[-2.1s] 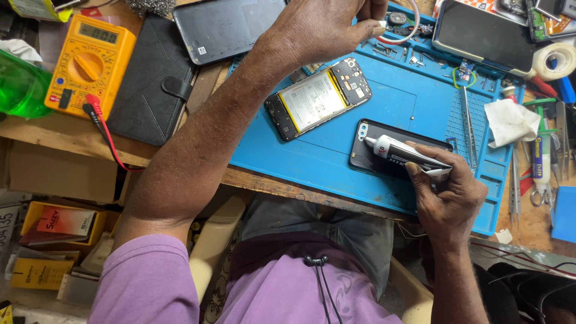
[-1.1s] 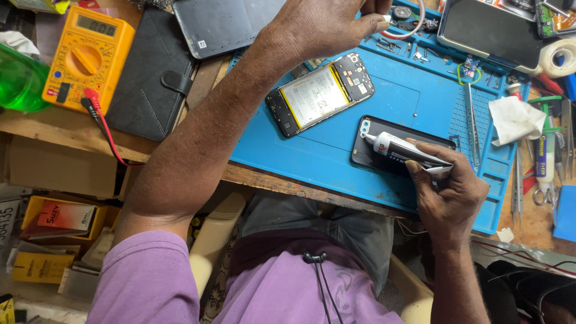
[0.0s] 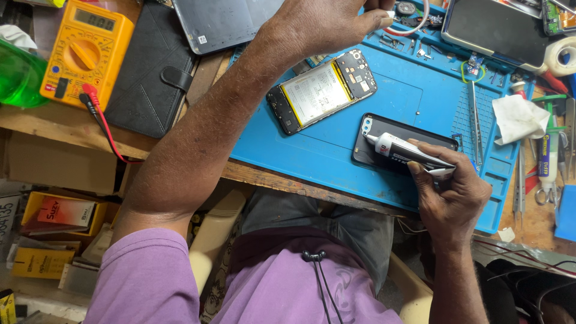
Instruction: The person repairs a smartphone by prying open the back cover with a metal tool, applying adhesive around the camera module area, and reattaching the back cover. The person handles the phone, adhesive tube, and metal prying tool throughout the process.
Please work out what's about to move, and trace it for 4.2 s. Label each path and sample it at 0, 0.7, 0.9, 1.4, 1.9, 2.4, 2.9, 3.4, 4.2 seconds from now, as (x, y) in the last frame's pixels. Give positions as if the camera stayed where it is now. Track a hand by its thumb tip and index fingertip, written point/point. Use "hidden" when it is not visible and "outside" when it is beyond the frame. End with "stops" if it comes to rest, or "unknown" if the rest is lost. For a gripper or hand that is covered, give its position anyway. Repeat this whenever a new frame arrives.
black and white adhesive tube: (409, 154) (411, 155) (411, 155) (411, 153) (409, 154) (413, 151) (411, 152) (559, 113) (514, 94)
small white tube cap: (388, 19) (387, 22) (388, 22) (388, 20) (389, 20) (390, 19) (390, 19) outside hidden
left hand: (386, 20)/(381, 15) (387, 22)/(380, 14) (387, 23)/(381, 15) (386, 20)/(380, 14) (386, 20)/(381, 13) (389, 20)/(382, 12) (387, 20)/(382, 13) outside (494, 24)/(482, 37)
right hand: (409, 162)/(424, 147) (413, 163)/(426, 149) (413, 162)/(427, 149) (411, 160)/(425, 150) (413, 164)/(428, 149) (414, 160)/(429, 147) (412, 161)/(427, 146) outside (560, 116)/(568, 93)

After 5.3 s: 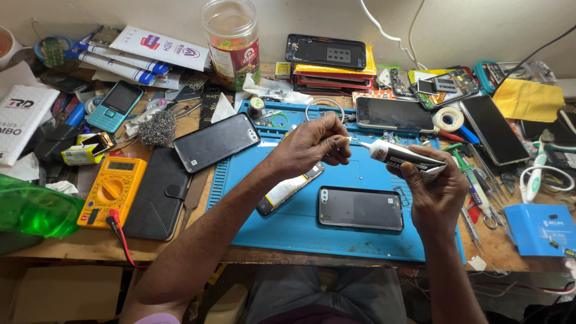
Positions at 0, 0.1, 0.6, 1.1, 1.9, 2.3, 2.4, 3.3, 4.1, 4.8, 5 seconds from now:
black and white adhesive tube: (403, 158) (402, 159) (385, 137) (378, 147) stops
left hand: (342, 138)/(342, 144) (344, 140)/(343, 142) (336, 138)/(337, 115) (329, 128)/(331, 107) (328, 128)/(320, 107) (328, 130)/(315, 111) (328, 129)/(315, 110) (328, 127)/(322, 112) (326, 130)/(320, 117) (325, 137)/(320, 130) (325, 139)/(319, 131)
right hand: (404, 166)/(413, 151) (403, 165)/(410, 150) (388, 138)/(399, 127) (361, 176)/(360, 170) (323, 203)/(321, 195) (323, 204)/(320, 198) (325, 207)/(318, 201) (332, 204)/(320, 192) (336, 197)/(318, 188) (337, 198)/(313, 190) (334, 199)/(315, 193)

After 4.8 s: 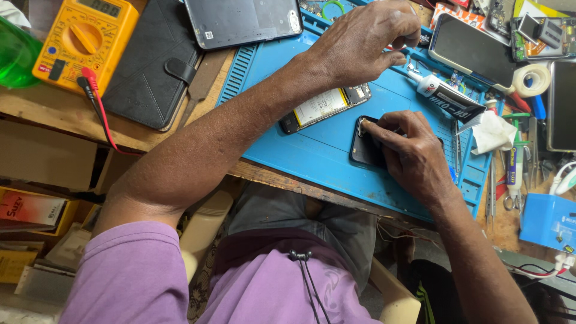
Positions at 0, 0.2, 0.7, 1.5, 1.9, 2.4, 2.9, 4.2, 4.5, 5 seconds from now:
dark blue Realme phone back cover: (370, 148) (370, 148) (370, 148) (394, 118) (381, 128) (372, 134) (374, 136) (371, 140) (373, 138) (376, 130)
left hand: (405, 57)/(407, 44) (403, 59)/(404, 45) (401, 67)/(402, 53) (386, 100)/(379, 63) (417, 102)/(416, 90) (419, 105)/(421, 94) (422, 98)/(422, 92) (421, 101)/(415, 96) (424, 96)/(415, 96) (438, 83)/(414, 97)
right hand: (384, 141)/(364, 123) (383, 142)/(366, 128) (380, 145)/(365, 128) (406, 158)/(449, 98) (456, 113)/(458, 94) (435, 96)/(436, 94) (432, 100)/(434, 92) (429, 104)/(428, 95) (455, 111)/(464, 88) (396, 153)/(443, 99)

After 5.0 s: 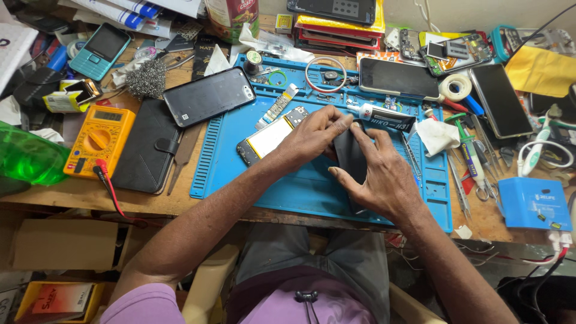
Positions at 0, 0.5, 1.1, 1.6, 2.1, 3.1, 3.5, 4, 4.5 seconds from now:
dark blue Realme phone back cover: (351, 162) (381, 171) (376, 177) (352, 165) (348, 185) (337, 186) (339, 185) (343, 182) (350, 182)
crumpled white tissue: (437, 136) (437, 136) (437, 136) (437, 136) (446, 127) (348, 136) (361, 134) (404, 136) (409, 138)
left hand: (348, 115)/(344, 128) (358, 128)/(361, 130) (357, 137)/(362, 132) (354, 126)/(361, 128) (358, 148)/(359, 150) (350, 150)/(356, 150) (350, 150)/(355, 152) (351, 148)/(354, 149) (357, 149)/(362, 147)
right hand: (338, 172)/(356, 125) (407, 153)/(355, 137) (398, 156)/(360, 142) (382, 159)/(365, 147) (459, 144)/(462, 137) (364, 134)/(363, 129) (373, 155)/(369, 139) (417, 139)/(415, 125) (374, 145)/(372, 128)

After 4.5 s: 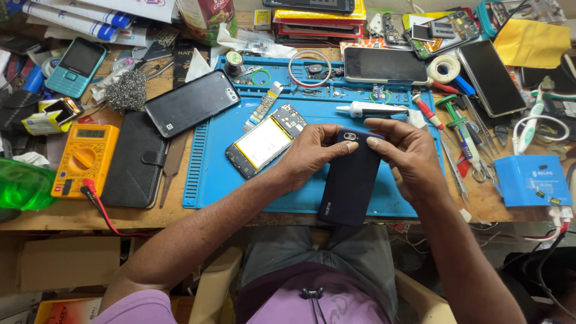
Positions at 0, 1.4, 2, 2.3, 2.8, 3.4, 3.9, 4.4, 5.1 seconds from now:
dark blue Realme phone back cover: (350, 178) (355, 182) (356, 135) (351, 150) (334, 157) (333, 161) (335, 158) (340, 160) (347, 157)
crumpled white tissue: (417, 119) (417, 119) (417, 119) (417, 119) (417, 119) (417, 119) (417, 119) (406, 123) (443, 103)
left hand: (355, 145)/(360, 142) (348, 135)/(353, 144) (303, 100)/(300, 80) (285, 151)/(282, 132) (281, 170)/(291, 152) (302, 188)/(294, 142) (302, 187)/(297, 154) (308, 186)/(307, 155) (308, 184)/(303, 151)
right hand: (372, 140)/(369, 121) (376, 145)/(376, 123) (373, 157)/(371, 147) (313, 163)/(310, 157) (312, 173)/(306, 158) (322, 164)/(303, 146) (381, 153)/(390, 152) (423, 122)/(423, 116) (461, 111)/(450, 87)

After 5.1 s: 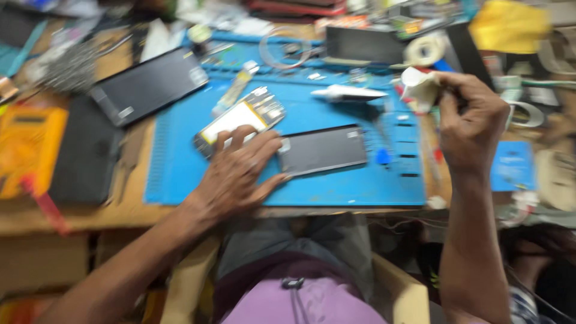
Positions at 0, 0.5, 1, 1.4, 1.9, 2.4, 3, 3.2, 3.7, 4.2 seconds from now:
dark blue Realme phone back cover: (322, 150) (337, 159) (338, 150) (326, 153) (316, 152) (317, 154) (318, 154) (312, 152) (322, 146) (324, 145)
crumpled white tissue: (419, 88) (444, 73) stops
left hand: (283, 181)/(276, 145) (293, 188)/(291, 143) (297, 182)/(296, 148) (286, 181)/(281, 135) (285, 177)/(283, 126) (279, 139)/(281, 129) (282, 139)/(282, 129) (281, 137)/(281, 125) (277, 134)/(280, 127) (279, 135)/(276, 130)
right hand: (437, 96)/(426, 71) (492, 117)/(488, 104) (436, 153)/(440, 136) (376, 148)/(376, 129) (293, 138)/(293, 123) (289, 141)/(295, 127) (287, 143)/(295, 124) (299, 138)/(297, 123) (291, 173)/(283, 151) (290, 175)/(284, 151)

